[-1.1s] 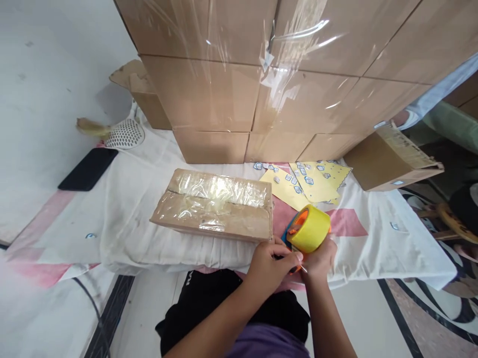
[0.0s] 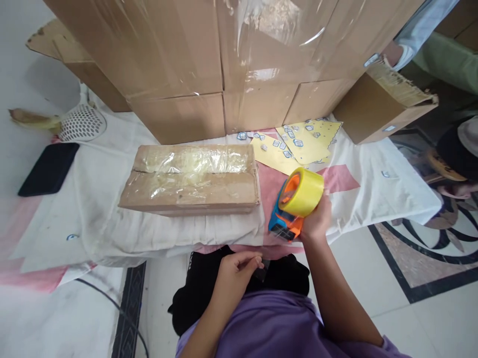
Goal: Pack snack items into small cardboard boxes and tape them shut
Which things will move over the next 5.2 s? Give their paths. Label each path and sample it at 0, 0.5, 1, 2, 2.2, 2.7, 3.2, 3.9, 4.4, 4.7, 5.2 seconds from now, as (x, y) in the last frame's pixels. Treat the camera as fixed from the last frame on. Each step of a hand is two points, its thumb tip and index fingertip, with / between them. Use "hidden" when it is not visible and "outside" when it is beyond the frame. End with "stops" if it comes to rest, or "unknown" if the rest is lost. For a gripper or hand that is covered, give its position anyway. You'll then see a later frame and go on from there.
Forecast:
orange and blue tape dispenser with yellow roll: (297, 202) (318, 186) (335, 173) (349, 181) stops
strip of clear tape: (262, 268) (244, 265) (224, 262) (231, 256) (240, 259) (228, 245) (185, 203) (188, 199) (211, 171) (211, 170) (214, 168)
left hand: (260, 255)/(263, 259) (230, 249)/(235, 256) (223, 252)/(219, 269) (232, 240)/(221, 261) (239, 246)/(230, 264) (217, 247)/(218, 233) (175, 216)/(117, 192) (175, 230)/(144, 211) (218, 214)/(199, 189) (209, 213)/(175, 189) (219, 210)/(217, 192)

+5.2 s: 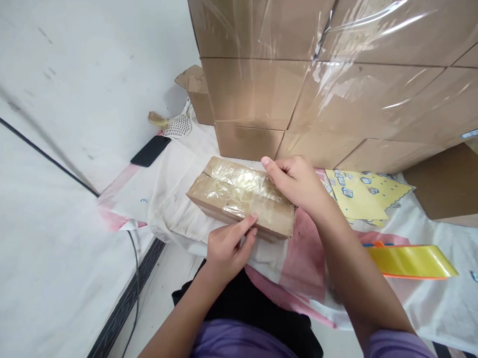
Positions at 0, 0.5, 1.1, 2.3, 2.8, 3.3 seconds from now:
left hand: (250, 230)/(257, 215) (246, 231)/(254, 220) (247, 231)/(258, 222) (194, 186)/(199, 185) unknown
right hand: (261, 160)/(286, 184) (261, 181)/(278, 188) (262, 179)/(271, 183) (258, 245)/(286, 192) (290, 243)/(307, 181) unknown

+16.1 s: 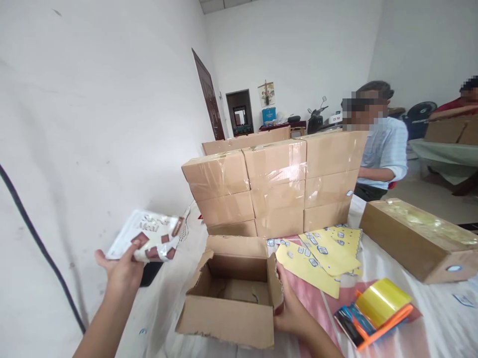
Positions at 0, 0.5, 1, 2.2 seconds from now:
small open cardboard box: (232, 291) (238, 298) (229, 294) (242, 284)
white and brown Super Meal snack pouch: (148, 237) (200, 246) (240, 287) (243, 278)
left hand: (142, 240)/(110, 237) (183, 237)/(178, 240) (231, 296)/(240, 292) (208, 303)/(208, 294)
right hand: (259, 321)/(274, 256) (262, 315)/(268, 265) (259, 322)/(264, 270) (278, 320)/(274, 283)

